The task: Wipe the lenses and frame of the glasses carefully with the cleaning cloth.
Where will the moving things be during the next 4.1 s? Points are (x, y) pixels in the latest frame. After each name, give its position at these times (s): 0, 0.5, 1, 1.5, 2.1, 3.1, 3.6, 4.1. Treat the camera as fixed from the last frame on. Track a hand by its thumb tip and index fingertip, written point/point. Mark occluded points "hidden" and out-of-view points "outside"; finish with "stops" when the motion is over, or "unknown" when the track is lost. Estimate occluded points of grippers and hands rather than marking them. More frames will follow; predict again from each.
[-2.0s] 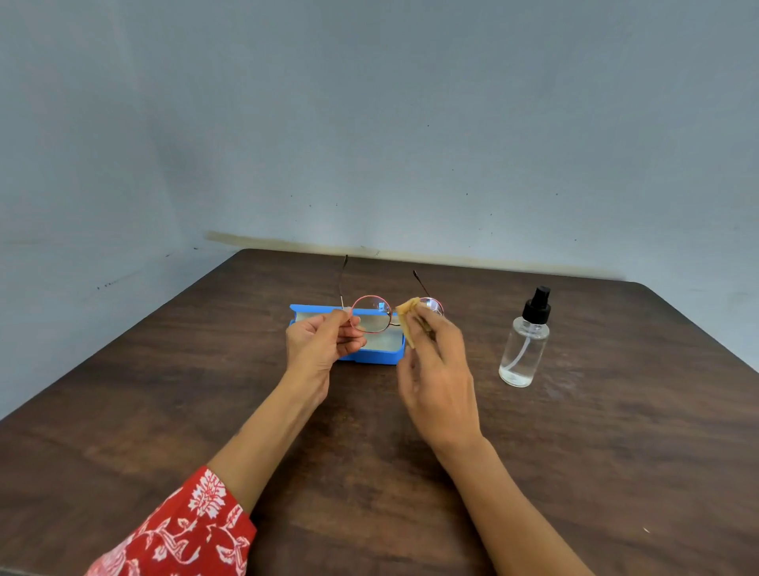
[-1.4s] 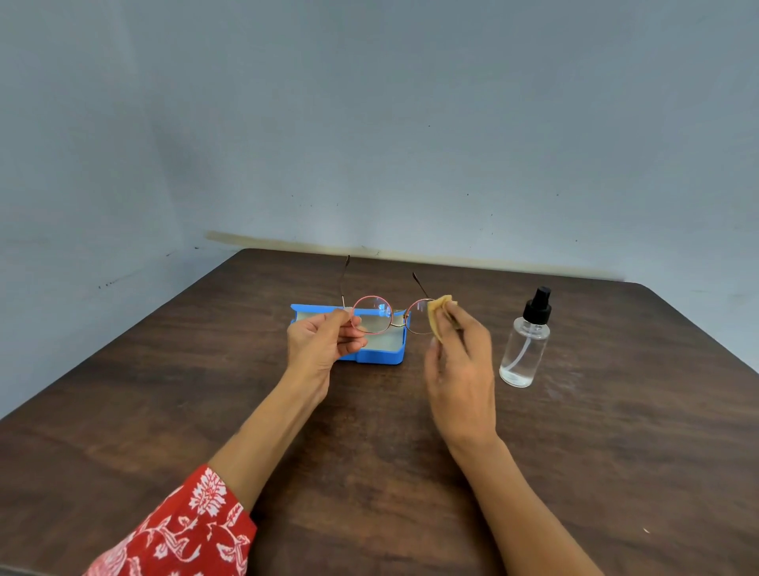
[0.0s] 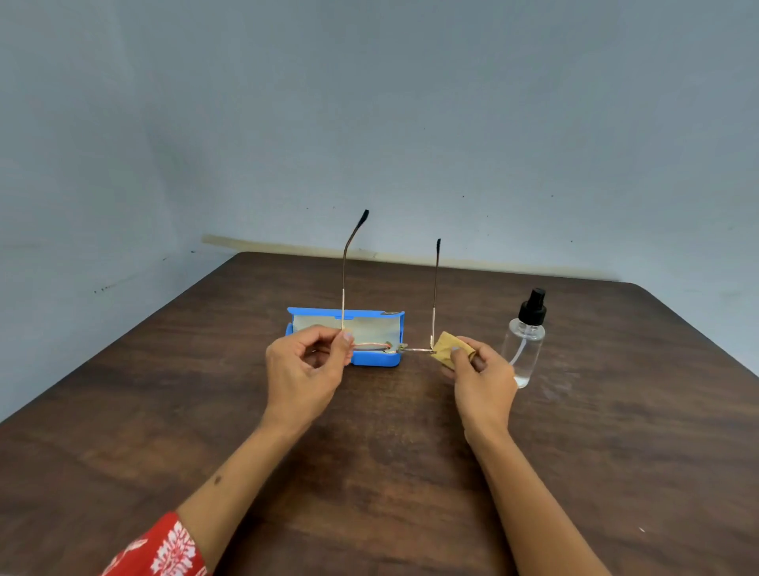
metal-framed glasses: (395, 347) (404, 361) (402, 363) (404, 375) stops
yellow cleaning cloth: (451, 348) (445, 345) (443, 344) (452, 341) (459, 329) (455, 345) (462, 325) (461, 330)
left hand: (346, 331)/(354, 336) (360, 345)/(362, 351) (356, 351)/(359, 343) (360, 369)/(362, 367) stops
right hand: (455, 351)/(452, 338) (477, 339)/(455, 329) (440, 346)/(450, 329) (450, 334)/(457, 329) (457, 333)/(471, 315) (454, 344)/(459, 330) (459, 332)/(471, 312) (459, 334)/(471, 314)

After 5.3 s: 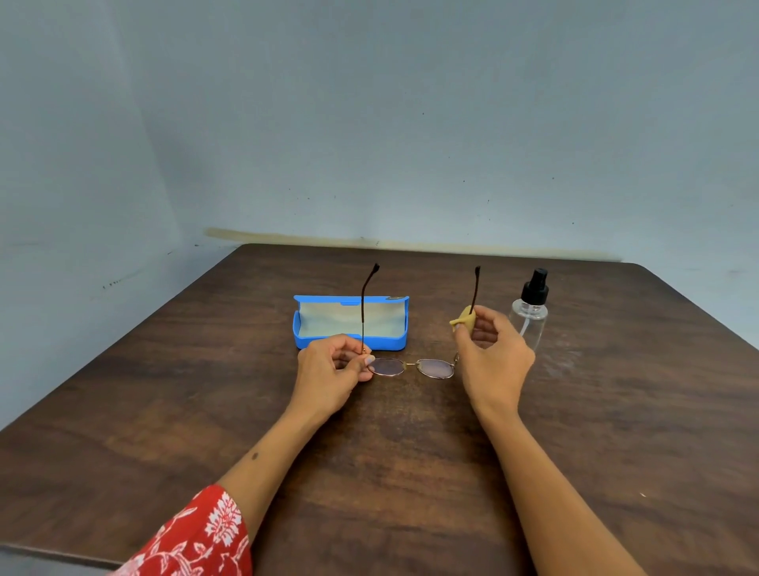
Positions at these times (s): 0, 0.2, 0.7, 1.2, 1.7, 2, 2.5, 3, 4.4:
yellow cleaning cloth: (465, 319) (466, 317) (464, 316) (465, 319) (461, 323) (467, 308) (465, 313) (460, 324) (471, 259)
right hand: (462, 321)/(470, 305) (462, 318)/(472, 303) (462, 319)/(471, 303) (464, 321)/(472, 304) (458, 325)/(464, 311) (463, 314)/(476, 293) (462, 317)/(473, 298) (456, 327)/(463, 311) (470, 254)/(477, 243)

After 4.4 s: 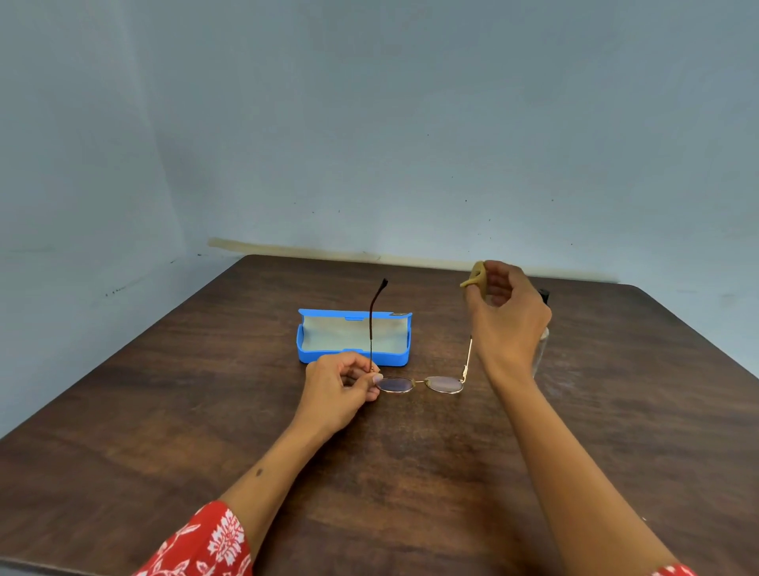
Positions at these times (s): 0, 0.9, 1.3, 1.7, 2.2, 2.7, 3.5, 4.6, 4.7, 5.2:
yellow cleaning cloth: (476, 278) (371, 345) (374, 329) (372, 330) (372, 320) (373, 320) (372, 308) (369, 308) (373, 291) (374, 294)
right hand: (475, 273)/(482, 263) (368, 347)/(372, 330) (372, 336)/(374, 319) (370, 336)/(371, 319) (372, 329)/(373, 311) (370, 327)/(372, 312) (367, 315)/(371, 298) (366, 315)/(368, 299) (370, 299)/(374, 283) (372, 299)/(376, 284)

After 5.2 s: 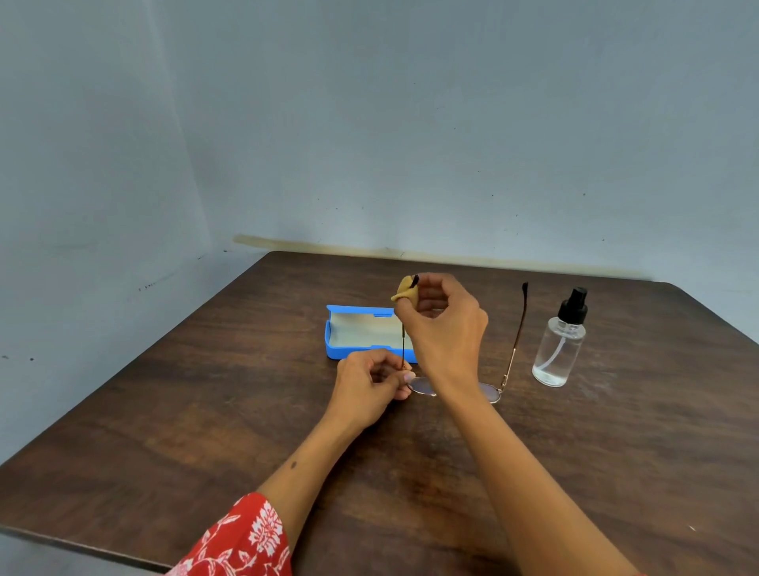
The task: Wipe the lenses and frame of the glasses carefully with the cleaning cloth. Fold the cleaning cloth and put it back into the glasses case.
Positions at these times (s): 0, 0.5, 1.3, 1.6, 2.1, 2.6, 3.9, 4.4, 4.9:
metal-framed glasses: (453, 387) (453, 387) (451, 383) (470, 392) (504, 405) stops
yellow cleaning cloth: (406, 291) (406, 291) (522, 294) (518, 394) (556, 409) (559, 415) (366, 464) (315, 418) (309, 381)
left hand: (404, 373)/(405, 370) (407, 374)/(407, 371) (408, 371)/(407, 367) (424, 377)/(424, 372) (457, 388)/(458, 371) (457, 393)/(456, 377) (378, 448)/(376, 431) (333, 406)/(315, 410) (283, 377)/(290, 368)
right hand: (403, 296)/(408, 281) (403, 296)/(408, 283) (518, 285)/(526, 280) (513, 394)/(511, 381) (545, 403)/(548, 388) (549, 407)/(553, 392) (381, 424)/(373, 427) (346, 380)/(340, 389) (354, 377)/(358, 378)

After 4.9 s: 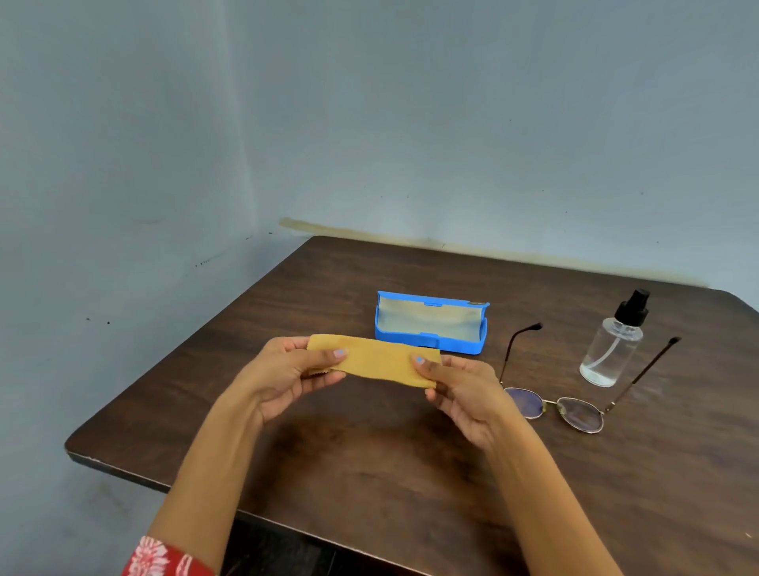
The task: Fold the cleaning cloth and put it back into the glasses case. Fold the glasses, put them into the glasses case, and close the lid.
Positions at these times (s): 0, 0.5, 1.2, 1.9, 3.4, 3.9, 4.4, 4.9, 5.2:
metal-framed glasses: (550, 403) (550, 403) (550, 403) (550, 403) (550, 403) (550, 403) (523, 391) (502, 380) (501, 380)
yellow cleaning cloth: (374, 360) (417, 320) (425, 326) stops
left hand: (344, 355)/(348, 348) (395, 308)/(388, 314) (400, 318)/(389, 314) (379, 322)/(379, 312) (445, 315)/(431, 295) (506, 356)/(492, 334) (474, 364)/(474, 360) (467, 358)/(476, 350) (469, 365)/(477, 360)
right hand: (409, 360)/(412, 361) (458, 310)/(464, 317) (453, 319)/(466, 320) (462, 320)/(460, 319) (503, 323)/(510, 282) (675, 351)/(730, 323) (581, 398)/(571, 384) (559, 384)/(554, 379) (566, 384)/(552, 384)

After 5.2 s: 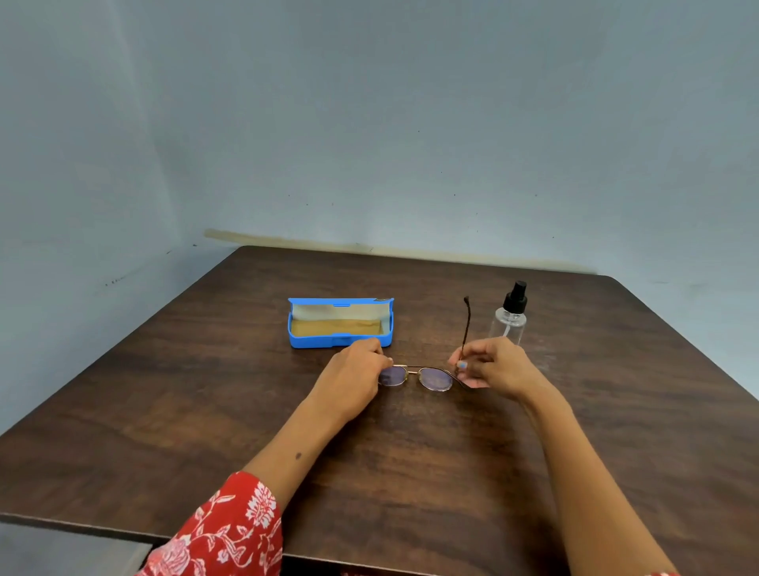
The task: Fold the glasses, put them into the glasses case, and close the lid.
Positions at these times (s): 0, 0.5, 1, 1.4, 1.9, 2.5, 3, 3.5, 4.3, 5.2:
metal-framed glasses: (413, 373) (412, 373) (405, 373) (393, 361) (342, 341) (319, 313) (317, 310) (332, 308) stops
blue glasses case: (340, 323) (340, 323) (340, 323) (340, 323) (340, 323) (340, 323) (340, 323) (340, 323) (372, 326) (403, 333)
left hand: (383, 362)/(392, 356) (371, 367)/(372, 348) (368, 362)/(374, 357) (344, 340)/(349, 339) (307, 346)/(305, 335) (295, 320)/(294, 312) (293, 315)/(300, 306) (282, 311)/(284, 299) (319, 287)/(324, 296) (368, 299)/(358, 309)
right hand: (469, 370)/(456, 371) (456, 360)/(435, 361) (460, 366)/(439, 367) (441, 366)/(434, 355) (400, 354)/(391, 344) (379, 322)/(385, 317) (382, 323)/(384, 322) (392, 314)/(414, 302) (416, 293)/(423, 299) (449, 302)/(454, 314)

